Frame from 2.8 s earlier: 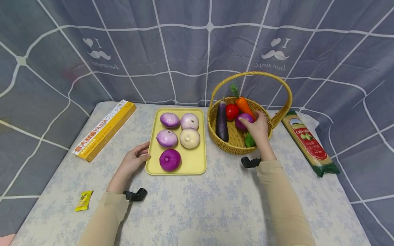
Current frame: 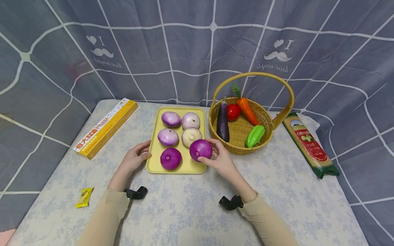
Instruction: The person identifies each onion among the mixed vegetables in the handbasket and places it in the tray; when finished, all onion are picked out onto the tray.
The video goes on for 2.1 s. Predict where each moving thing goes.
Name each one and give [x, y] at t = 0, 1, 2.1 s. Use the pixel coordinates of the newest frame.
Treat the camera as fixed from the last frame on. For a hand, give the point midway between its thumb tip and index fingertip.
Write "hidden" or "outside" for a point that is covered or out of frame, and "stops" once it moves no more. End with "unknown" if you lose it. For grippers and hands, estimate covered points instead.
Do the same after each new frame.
dark purple onion: [201, 150] [192, 157] [193, 156]
right hand: [200, 149] [191, 155] [194, 154]

